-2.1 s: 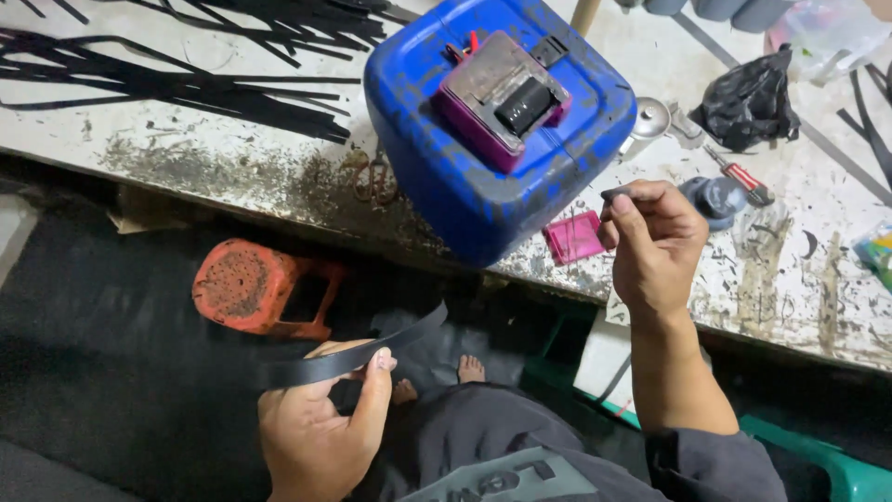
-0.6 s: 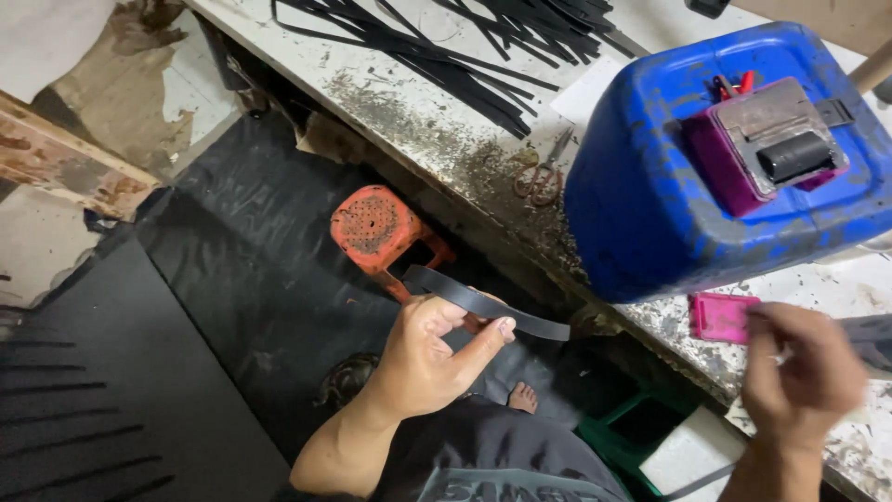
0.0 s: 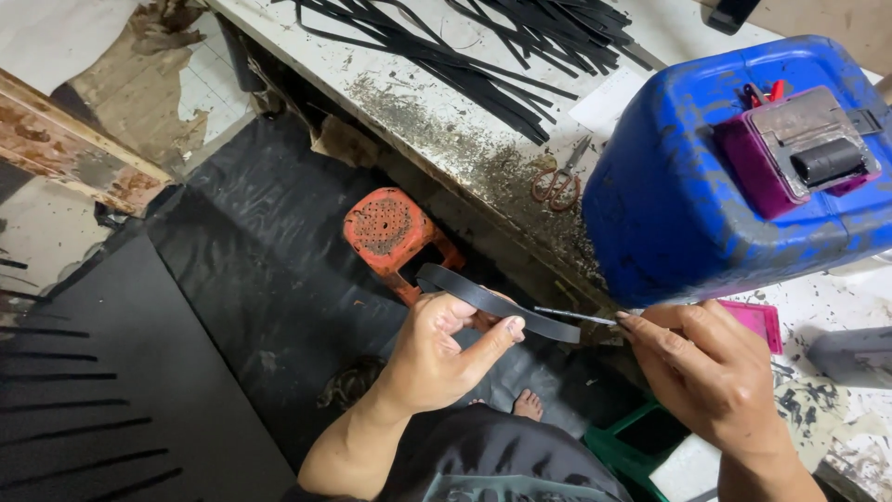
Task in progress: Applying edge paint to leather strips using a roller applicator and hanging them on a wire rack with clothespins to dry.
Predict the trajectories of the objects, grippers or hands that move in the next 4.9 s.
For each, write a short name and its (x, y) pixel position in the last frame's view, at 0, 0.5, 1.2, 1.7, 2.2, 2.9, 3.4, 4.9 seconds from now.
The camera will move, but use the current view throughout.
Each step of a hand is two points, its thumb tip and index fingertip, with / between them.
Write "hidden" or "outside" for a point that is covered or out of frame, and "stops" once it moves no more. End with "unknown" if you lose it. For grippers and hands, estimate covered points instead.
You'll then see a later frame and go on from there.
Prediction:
black leather strip: (481, 297) (472, 295) (465, 287) (461, 286) (460, 284) (461, 291) (451, 295) (458, 298)
thin metal rod tool: (585, 318) (573, 315) (566, 310) (567, 305) (564, 305) (539, 258) (501, 267) (574, 297)
left hand: (520, 327)/(513, 333) (508, 325)/(505, 325) (502, 317)/(499, 317) (500, 314)/(493, 320) (499, 315)/(492, 320) (507, 321)/(478, 342) (505, 328)/(486, 339) (497, 319)/(498, 311)
right hand: (634, 332)/(625, 317) (622, 327)/(611, 315) (611, 321)/(603, 308) (609, 317)/(602, 304) (605, 318)/(600, 307) (565, 312)/(553, 296) (529, 321)/(524, 304) (596, 342)/(606, 324)

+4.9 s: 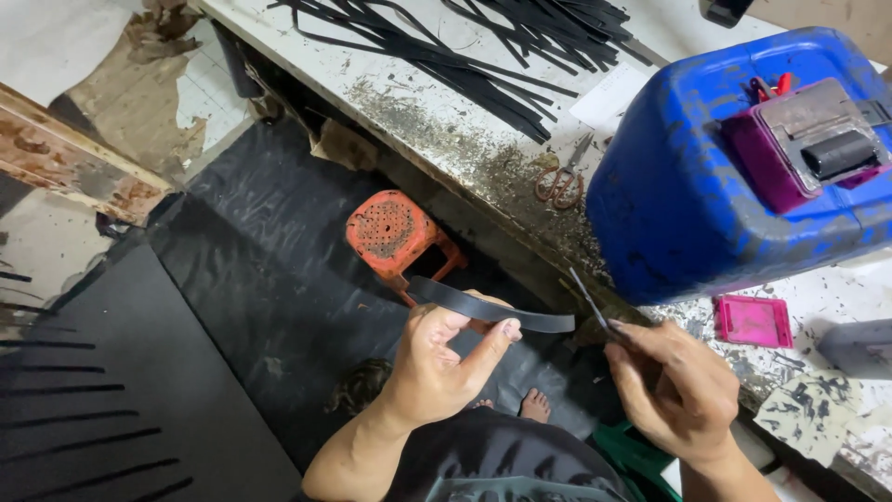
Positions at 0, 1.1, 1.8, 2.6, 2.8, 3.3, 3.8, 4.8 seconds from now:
black leather strip: (474, 307) (474, 318) (481, 303) (455, 311) (452, 311) (445, 311) (442, 312) (443, 318)
thin metal rod tool: (591, 303) (845, 196) (698, 285) (536, 338) (528, 337) (527, 338) (516, 338) (496, 350)
left hand: (515, 328)/(515, 319) (512, 331)/(509, 329) (516, 311)/(518, 316) (502, 319)/(503, 315) (498, 319)/(500, 317) (492, 319)/(491, 313) (486, 320)/(488, 319) (484, 329)/(488, 326)
right hand: (615, 347)/(625, 329) (839, 235)/(842, 223) (714, 329)/(725, 311) (549, 376)/(557, 352) (542, 378)/(547, 353) (541, 372)/(548, 353) (532, 376)/(539, 359) (515, 389)/(521, 366)

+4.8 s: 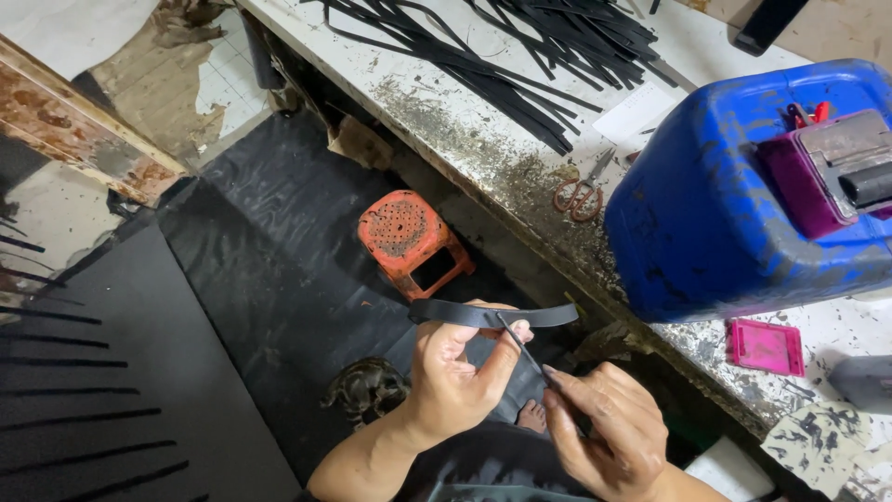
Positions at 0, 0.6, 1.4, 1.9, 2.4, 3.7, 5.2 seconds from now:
black leather strip: (477, 317) (485, 329) (455, 344) (462, 340) (470, 336) (314, 320) (355, 152)
thin metal rod tool: (527, 353) (673, 347) (772, 359) hidden hidden hidden hidden
left hand: (518, 331)/(522, 328) (527, 343)/(525, 339) (443, 371)/(448, 361) unknown
right hand: (544, 393)/(553, 371) (689, 377)/(686, 375) (770, 362)/(764, 366) (748, 350)/(751, 357) (646, 358)/(640, 382) (397, 284)/(401, 293) (510, 51)/(524, 55)

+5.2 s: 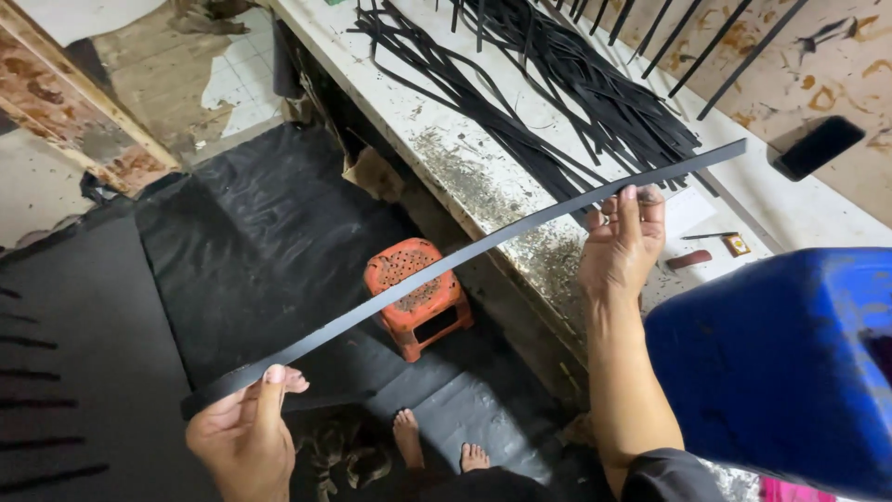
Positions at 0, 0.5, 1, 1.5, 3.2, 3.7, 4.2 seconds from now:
black leather strip: (439, 268) (391, 211) (361, 149) (358, 76) outside outside outside
left hand: (277, 365)/(285, 374) (230, 294)/(233, 301) (193, 207)/(204, 221) (172, 119)/(179, 132) outside unknown
right hand: (628, 189)/(640, 194) (586, 169)/(601, 174) (513, 132)/(527, 137) (513, 59)/(529, 67) outside outside outside

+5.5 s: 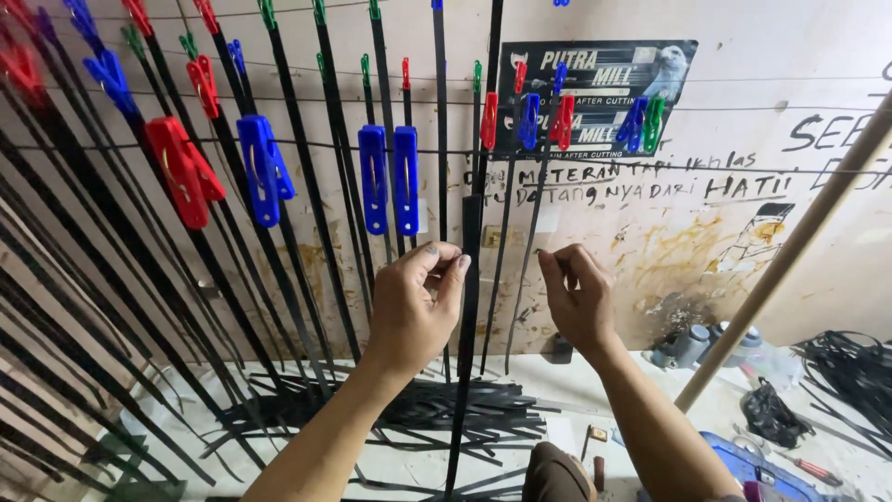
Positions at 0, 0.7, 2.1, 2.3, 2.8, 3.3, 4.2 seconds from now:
black leather strip: (461, 383) (524, 295) (545, 192) (546, 190) (544, 187) stops
blue clothespin: (562, 3) (562, 3) outside outside outside outside outside
left hand: (468, 262)/(469, 260) (513, 196)/(513, 202) (534, 49)/(534, 56) (533, 44)/(534, 52) (532, 46)/(536, 49) (526, 41)/(535, 42) (532, 36)/(538, 33)
right hand: (544, 254)/(549, 272) (577, 91)/(595, 70) outside outside outside outside outside

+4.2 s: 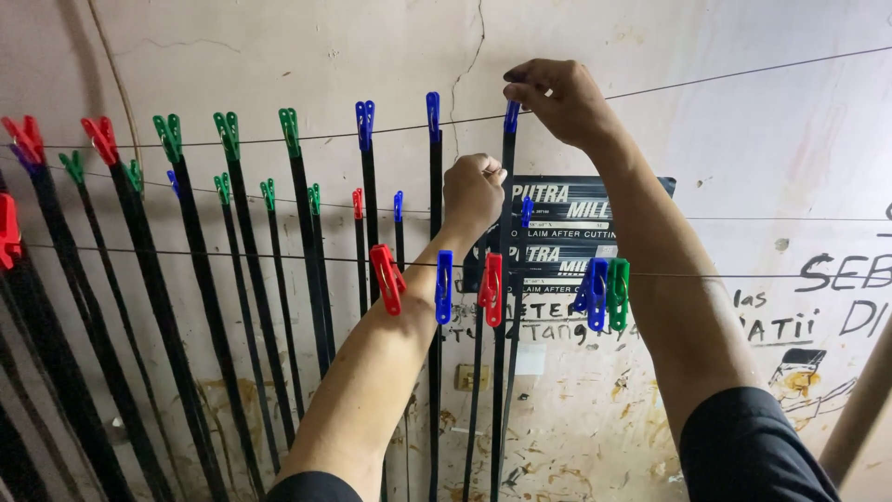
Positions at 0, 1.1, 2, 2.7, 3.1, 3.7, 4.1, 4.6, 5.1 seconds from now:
black leather strip: (499, 370) (532, 482) (532, 482) (532, 482) (532, 482) (532, 482) (532, 482) (532, 482) hidden
left hand: (496, 175)/(502, 172) (498, 232)/(494, 221) (507, 491)/(501, 427) outside outside outside outside outside outside
right hand: (507, 90)/(506, 79) (505, 88)/(515, 64) (542, 446)/(542, 415) outside outside outside outside outside outside

